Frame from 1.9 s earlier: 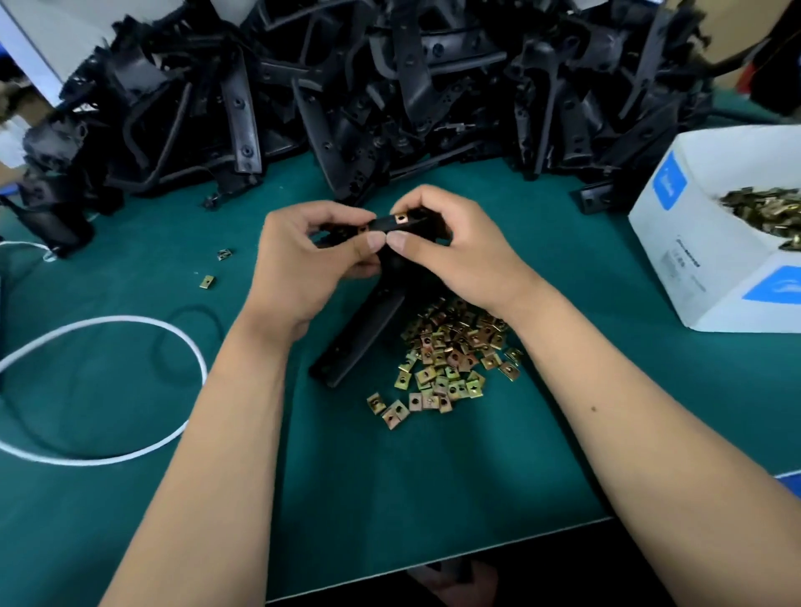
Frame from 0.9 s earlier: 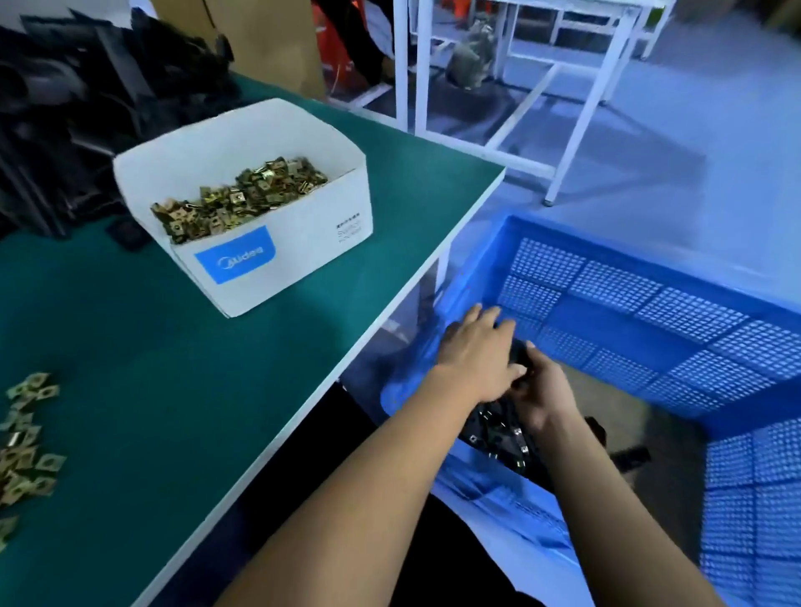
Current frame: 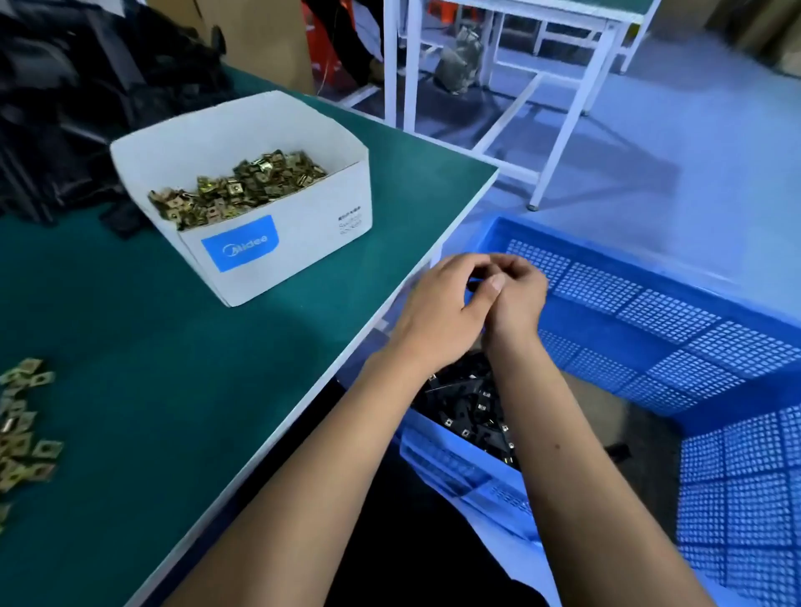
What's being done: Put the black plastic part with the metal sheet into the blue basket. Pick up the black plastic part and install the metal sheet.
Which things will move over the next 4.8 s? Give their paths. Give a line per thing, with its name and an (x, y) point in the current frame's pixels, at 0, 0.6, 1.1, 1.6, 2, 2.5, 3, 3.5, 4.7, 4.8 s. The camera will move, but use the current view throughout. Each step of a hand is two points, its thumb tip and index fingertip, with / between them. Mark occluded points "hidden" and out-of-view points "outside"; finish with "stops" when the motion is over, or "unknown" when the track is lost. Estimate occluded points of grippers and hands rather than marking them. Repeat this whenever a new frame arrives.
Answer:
left hand: (494, 277)/(489, 263) outside outside outside outside outside outside outside outside outside
right hand: (478, 275)/(475, 268) outside outside outside outside outside outside outside outside outside

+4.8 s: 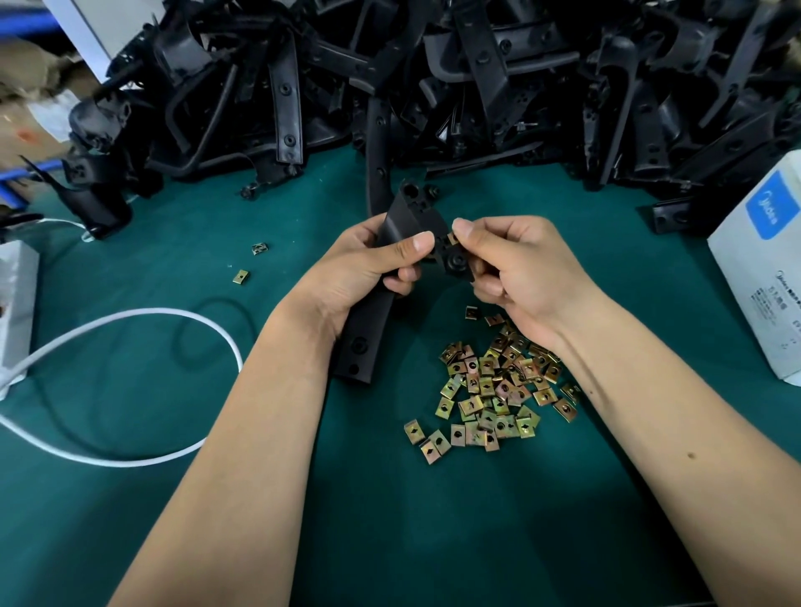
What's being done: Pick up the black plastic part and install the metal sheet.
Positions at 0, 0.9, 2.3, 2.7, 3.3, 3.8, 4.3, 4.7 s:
black plastic bracket: (386, 269) (366, 259) (398, 299) (403, 297) (399, 272) (510, 231) outside outside
brass metal clip: (452, 238) (412, 223) (461, 277) (465, 280) (447, 237) hidden hidden hidden
brass metal clip: (472, 313) (472, 312) (454, 234) (452, 233) (420, 208) (584, 157) hidden hidden
left hand: (434, 243)/(418, 239) (385, 200)/(401, 202) (441, 241)/(455, 224) (444, 244)/(447, 240) (413, 209)/(417, 219) (534, 194)/(522, 195) outside outside
right hand: (455, 230)/(466, 262) (460, 334)/(474, 310) (461, 228)/(462, 248) (456, 229)/(465, 252) (431, 250)/(442, 249) (568, 209)/(605, 239) outside outside

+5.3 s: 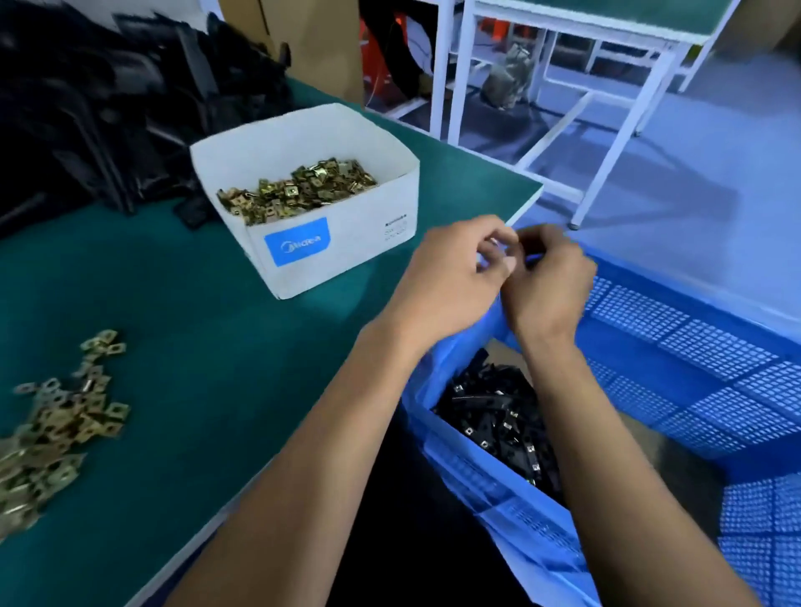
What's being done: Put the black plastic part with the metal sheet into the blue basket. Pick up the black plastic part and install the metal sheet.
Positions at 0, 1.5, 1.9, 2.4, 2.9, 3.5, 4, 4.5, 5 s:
left hand: (502, 260)/(515, 246) outside outside outside outside outside outside outside outside
right hand: (519, 249)/(512, 242) outside outside outside outside outside outside outside outside

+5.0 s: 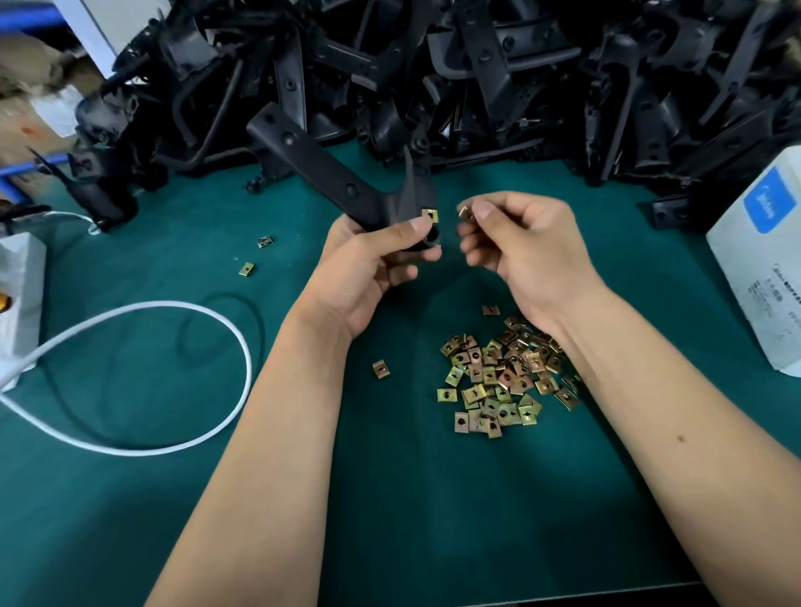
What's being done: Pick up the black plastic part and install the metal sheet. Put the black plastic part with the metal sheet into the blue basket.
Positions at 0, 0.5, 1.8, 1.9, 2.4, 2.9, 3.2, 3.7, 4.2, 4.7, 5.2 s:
black plastic bracket: (357, 194) (384, 202) (387, 202) (403, 196) (415, 194) outside outside outside hidden hidden hidden
black plastic bracket: (621, 90) (621, 90) (621, 90) (621, 90) (621, 90) (621, 90) (621, 90) (621, 90) (621, 90) (621, 90) (584, 50)
brass metal clip: (429, 217) (442, 242) (449, 250) hidden hidden hidden hidden hidden hidden hidden hidden
brass metal clip: (464, 212) (464, 195) (459, 205) hidden hidden hidden hidden hidden hidden hidden hidden
left hand: (429, 226)/(429, 222) (438, 212)/(446, 227) (445, 224)/(453, 232) (452, 230)/(451, 242) (460, 243)/(456, 247) outside outside outside outside (531, 200)/(545, 210) (483, 195)/(495, 202)
right hand: (478, 215)/(461, 217) (476, 199)/(463, 191) (476, 192)/(460, 222) (463, 196)/(461, 238) (466, 198)/(470, 243) outside outside outside outside (575, 198)/(606, 163) (540, 161)/(541, 116)

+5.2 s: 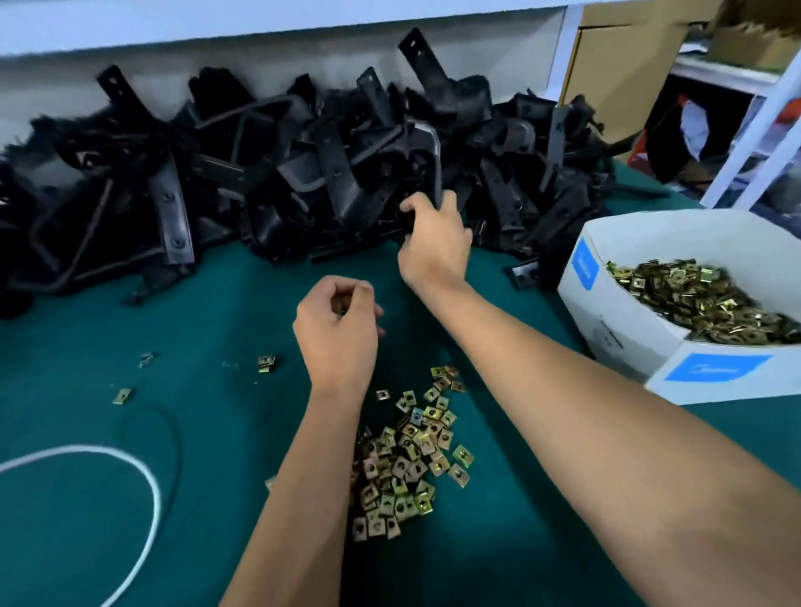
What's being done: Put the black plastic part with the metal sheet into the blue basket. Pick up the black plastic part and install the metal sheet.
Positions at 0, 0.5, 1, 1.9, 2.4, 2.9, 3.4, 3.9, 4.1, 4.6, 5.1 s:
black plastic bracket: (425, 156) (295, 222) (192, 338) (277, 361) (291, 354) (292, 352) (308, 351) (307, 343) (289, 334) (314, 350) (328, 356)
brass metal clip: (272, 483) (272, 483) (272, 483) (334, 323) (335, 334) (337, 337) (339, 343) (332, 337) (313, 325) (343, 346) (356, 353)
brass metal clip: (383, 394) (383, 394) (383, 394) (383, 394) (383, 394) (383, 394) (383, 394) (383, 394) (377, 395) (370, 312) (359, 314)
left hand: (360, 287)/(371, 292) (318, 245)/(306, 240) (165, 290)/(211, 297) (334, 384)/(300, 272) (349, 377)/(308, 282) (348, 376)/(304, 283) (364, 386)/(311, 284) (363, 371)/(303, 285) (347, 352)/(283, 281) (370, 386)/(328, 291) (380, 394)/(338, 296)
right hand: (414, 243)/(407, 206) (336, 299)/(332, 285) (266, 527)/(256, 490) (347, 324)/(338, 326) (344, 333)/(338, 334) (345, 337)/(346, 332) (348, 345)/(361, 331) (353, 359)/(366, 355) (379, 408)/(374, 395) (381, 312)/(365, 307) (364, 315)/(358, 309)

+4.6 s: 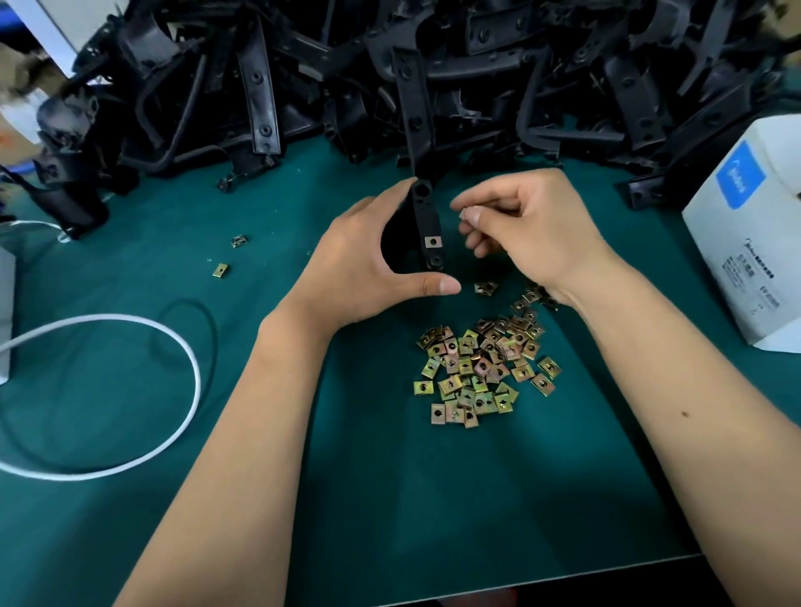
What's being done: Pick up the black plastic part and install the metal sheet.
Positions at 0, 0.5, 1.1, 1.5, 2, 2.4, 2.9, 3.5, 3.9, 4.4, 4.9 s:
black plastic bracket: (408, 238) (421, 246) (424, 248) (434, 243) (422, 238) (391, 240) (390, 272) (394, 270) (577, 235) outside outside
brass metal clip: (433, 242) (445, 251) (448, 254) (458, 247) (444, 240) (442, 217) (437, 218) (431, 219) hidden hidden hidden
brass metal clip: (462, 213) (451, 211) (454, 216) (457, 209) (433, 207) (420, 185) (410, 190) (396, 197) (620, 122) hidden hidden
left hand: (459, 284)/(421, 183) (469, 294)/(430, 191) (471, 297)/(429, 187) (481, 294)/(435, 179) (477, 279)/(414, 179) (437, 235)/(401, 179) (397, 209)/(405, 202) (395, 203)/(404, 194) (598, 111)/(594, 166) outside outside
right hand: (474, 213)/(457, 206) (457, 213)/(452, 205) (455, 219)/(460, 208) (460, 214)/(471, 195) (465, 197)/(457, 209) (432, 219)/(437, 219) (410, 225)/(429, 242) (406, 242)/(426, 232) (615, 156)/(623, 164) outside outside

